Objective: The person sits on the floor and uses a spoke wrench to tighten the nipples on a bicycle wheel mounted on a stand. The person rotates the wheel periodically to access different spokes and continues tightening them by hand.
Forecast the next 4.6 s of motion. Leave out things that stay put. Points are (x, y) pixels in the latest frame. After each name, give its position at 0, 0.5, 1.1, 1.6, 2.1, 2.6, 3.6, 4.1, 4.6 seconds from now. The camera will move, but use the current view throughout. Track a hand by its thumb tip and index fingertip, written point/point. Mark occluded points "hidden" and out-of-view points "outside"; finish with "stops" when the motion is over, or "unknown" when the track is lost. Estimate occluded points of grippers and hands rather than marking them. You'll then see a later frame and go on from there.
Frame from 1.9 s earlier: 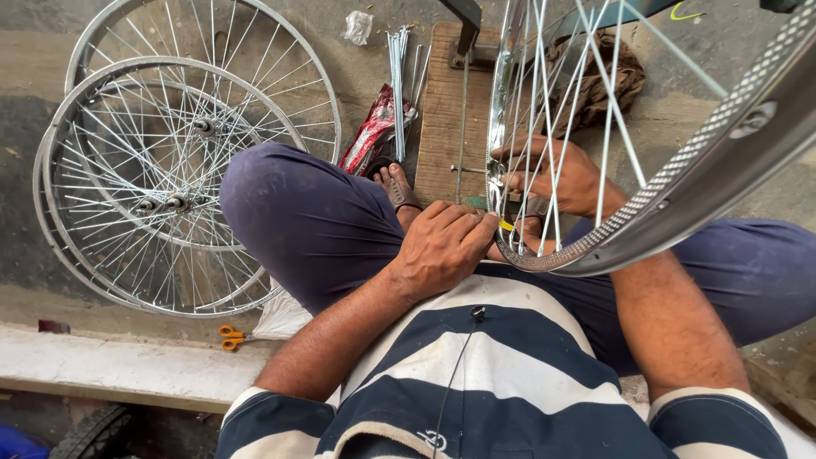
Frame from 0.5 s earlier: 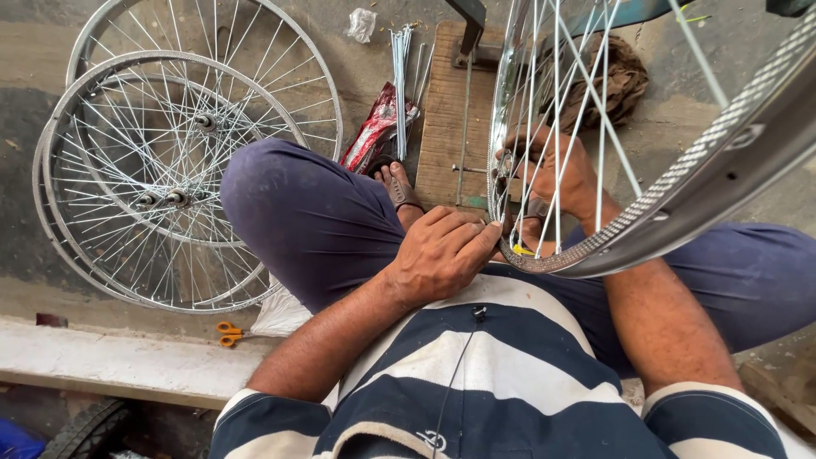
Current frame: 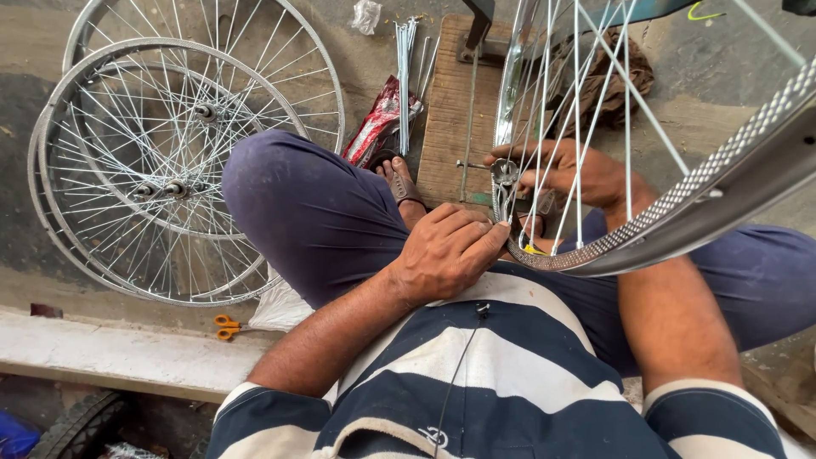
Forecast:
round metal spoke wrench: (505, 172) (506, 163) (549, 133) hidden hidden hidden (510, 160) (502, 162) (505, 177)
left hand: (500, 250)/(506, 224) (486, 240)/(501, 216) (528, 284)/(511, 228) (493, 236)/(495, 208) (488, 233)/(499, 209) (506, 249)/(507, 229) stops
right hand: (523, 183)/(494, 157) (489, 174)/(516, 158) (545, 147)/(542, 125) (562, 130)/(566, 116) (560, 127)/(562, 116) (558, 124)/(560, 118) (509, 159)/(507, 142) (506, 167)/(496, 138) (501, 173)/(515, 147)

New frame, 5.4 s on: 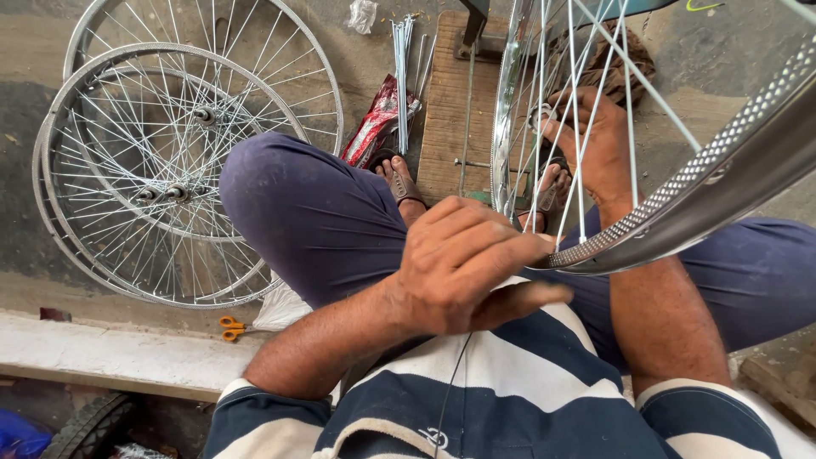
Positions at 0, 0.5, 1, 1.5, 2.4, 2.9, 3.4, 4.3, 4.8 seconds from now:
silver spoked bicycle wheel: (625, 112) (651, 112) (646, 112) (644, 116) (638, 112) outside stops
left hand: (547, 301)/(532, 249) (488, 234)/(494, 209) (489, 234)/(496, 209) (492, 237)/(498, 212) (467, 162)/(480, 158) (451, 142)/(445, 137) (454, 154)/(453, 144) (452, 113)/(438, 117) outside
right hand: (538, 123)/(551, 105) (546, 120)/(559, 95) (557, 115)/(565, 94) (543, 124)/(557, 109) (556, 126)/(565, 106) (538, 119)/(536, 114) (544, 151)/(537, 152) (512, 186)/(534, 118) (476, 199)/(511, 133)

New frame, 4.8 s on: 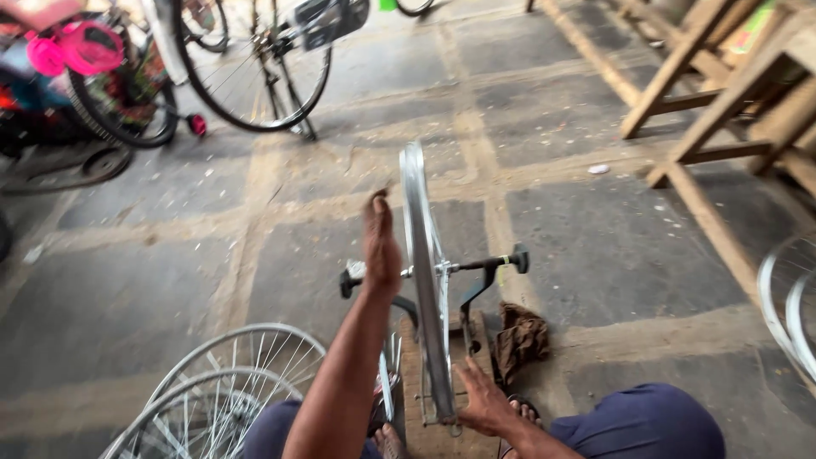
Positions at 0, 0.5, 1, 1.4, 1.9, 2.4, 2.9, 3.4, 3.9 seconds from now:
silver spoked bicycle wheel: (428, 274) (428, 274) (428, 274) (405, 272) (417, 273) (412, 281) stops
left hand: (378, 210)/(387, 195) (381, 404)/(382, 390) (392, 394)/(393, 376) (456, 382)/(402, 341) (462, 388)/(426, 359) (391, 292)/(391, 276) (395, 289)/(396, 290) (405, 271)/(392, 270) (400, 272)/(386, 269)
right hand: (441, 416)/(459, 364) (447, 421)/(457, 366) (438, 420)/(452, 366) (472, 419)/(451, 366) (461, 275)/(460, 263) (468, 284)/(462, 271) (461, 285)/(457, 274) (484, 262)/(503, 259) (478, 279)/(492, 257)

